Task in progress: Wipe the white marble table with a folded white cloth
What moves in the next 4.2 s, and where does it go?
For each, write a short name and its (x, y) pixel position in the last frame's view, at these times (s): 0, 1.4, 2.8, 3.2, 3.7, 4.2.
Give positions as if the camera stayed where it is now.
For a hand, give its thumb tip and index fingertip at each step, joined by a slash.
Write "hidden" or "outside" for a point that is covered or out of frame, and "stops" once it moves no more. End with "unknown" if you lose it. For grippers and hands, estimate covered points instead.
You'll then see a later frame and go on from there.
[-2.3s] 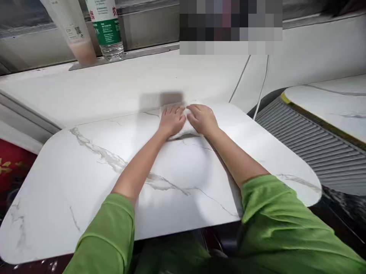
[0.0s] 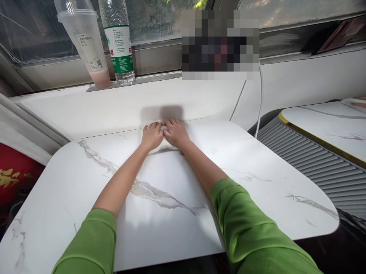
folded white cloth: (164, 136) (149, 228) (136, 142) (135, 157) (125, 228) (119, 223)
left hand: (160, 130)/(163, 126) (146, 220)/(155, 199) (132, 135)/(135, 131) (132, 151)/(135, 144) (122, 219)/(130, 196) (110, 211)/(119, 190)
right hand: (166, 130)/(164, 128) (151, 218)/(153, 195) (138, 136)/(136, 133) (138, 152)/(136, 142) (126, 223)/(126, 195) (115, 215)/(115, 191)

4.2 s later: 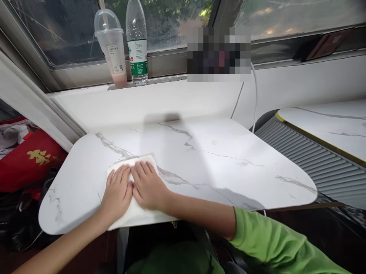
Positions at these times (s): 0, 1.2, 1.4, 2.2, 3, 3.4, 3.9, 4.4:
folded white cloth: (136, 192) (128, 139) (126, 149) (67, 200) (101, 142) (104, 140) (109, 162) (126, 201)
left hand: (129, 182)/(135, 168) (125, 135)/(128, 130) (123, 144)/(126, 138) (63, 191)/(70, 178) (99, 137)/(104, 133) (102, 135)/(106, 131) (104, 159)/(108, 150) (123, 196)/(125, 173)
right hand: (133, 185)/(131, 169) (129, 135)/(127, 131) (126, 145)/(126, 137) (62, 197)/(69, 175) (101, 138)/(102, 134) (104, 136)/(105, 132) (109, 159)/(107, 149) (127, 197)/(121, 177)

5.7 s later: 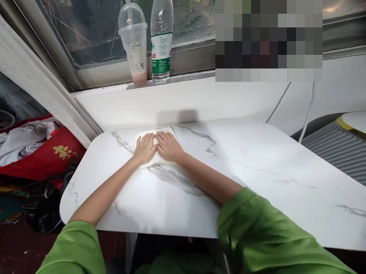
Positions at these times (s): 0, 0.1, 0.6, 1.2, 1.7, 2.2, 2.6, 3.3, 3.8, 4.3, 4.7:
folded white cloth: (156, 147) (161, 158) (186, 200) (180, 140) (180, 136) (197, 178) (225, 203) (203, 138) (201, 133) (233, 180) (313, 216)
left hand: (152, 145)/(154, 136) (157, 154)/(158, 144) (188, 197)/(187, 175) (177, 137)/(179, 129) (177, 131)/(179, 123) (198, 175)/(193, 158) (233, 202)/(225, 177) (203, 133)/(203, 125) (201, 127)/(201, 120) (243, 180)/(232, 159) (338, 219)/(316, 186)
right hand: (159, 144)/(155, 136) (163, 153)/(159, 143) (192, 197)/(182, 176) (183, 136)/(178, 131) (183, 130)/(178, 125) (202, 174)/(192, 158) (233, 200)/(222, 173) (207, 133)/(201, 126) (205, 127)/(199, 122) (241, 178)/(229, 158) (337, 212)/(307, 182)

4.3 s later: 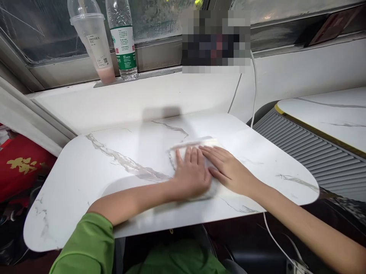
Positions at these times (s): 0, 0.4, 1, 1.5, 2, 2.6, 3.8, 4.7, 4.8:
folded white cloth: (201, 169) (260, 189) (237, 145) (219, 129) (213, 122) (217, 154) (192, 126) (189, 163) (188, 177)
left hand: (209, 168)/(200, 150) (274, 189)/(260, 164) (243, 142)/(233, 129) (222, 124)/(218, 117) (214, 115)/(212, 109) (226, 153)/(219, 139) (191, 118)/(191, 114) (190, 160)/(188, 147) (188, 173)/(186, 156)
right hand: (208, 167)/(196, 150) (275, 183)/(254, 162) (246, 139)/(231, 133) (225, 122)/(215, 117) (216, 114)/(209, 110) (227, 152)/(216, 137) (193, 120)/(190, 113) (192, 164)/(189, 148) (191, 176)/(186, 157)

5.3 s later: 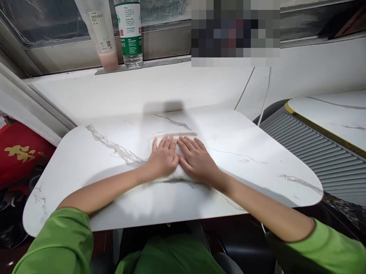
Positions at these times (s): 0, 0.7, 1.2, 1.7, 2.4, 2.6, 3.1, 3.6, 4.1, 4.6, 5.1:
folded white cloth: (177, 158) (168, 125) (166, 149) (157, 186) (145, 126) (145, 127) (141, 165) (126, 189) (121, 130) (121, 135) (74, 188)
left hand: (175, 153)/(177, 141) (164, 118)/(166, 112) (164, 146)/(165, 135) (156, 181)/(158, 162) (142, 122)/(144, 115) (142, 123)/(144, 115) (138, 163)/(140, 149) (124, 186)/(126, 166) (118, 127)/(122, 121) (117, 133)/(120, 125) (68, 188)/(73, 171)
right hand: (179, 155)/(175, 141) (169, 119)/(166, 112) (167, 149)/(165, 136) (160, 185)/(154, 164) (146, 123)/(143, 117) (147, 124)/(144, 117) (141, 164)/(140, 150) (126, 188)/(123, 169) (123, 128)/(120, 122) (122, 133)/(120, 125) (67, 192)/(71, 170)

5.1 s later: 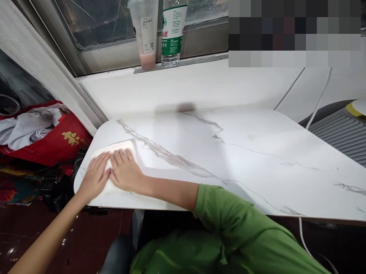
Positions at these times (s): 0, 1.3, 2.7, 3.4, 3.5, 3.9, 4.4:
folded white cloth: (112, 169) (125, 126) (159, 127) (170, 136) (177, 144) (220, 190) (206, 127)
left hand: (108, 168)/(111, 154) (123, 122)/(124, 117) (158, 124)/(159, 117) (169, 133)/(168, 124) (176, 144)/(176, 133) (226, 189)/(222, 167) (206, 121)/(205, 112)
right hand: (108, 171)/(110, 154) (126, 123)/(125, 118) (162, 124)/(157, 119) (173, 133)/(168, 124) (181, 145)/(176, 133) (227, 188)/(225, 161) (210, 121)/(203, 113)

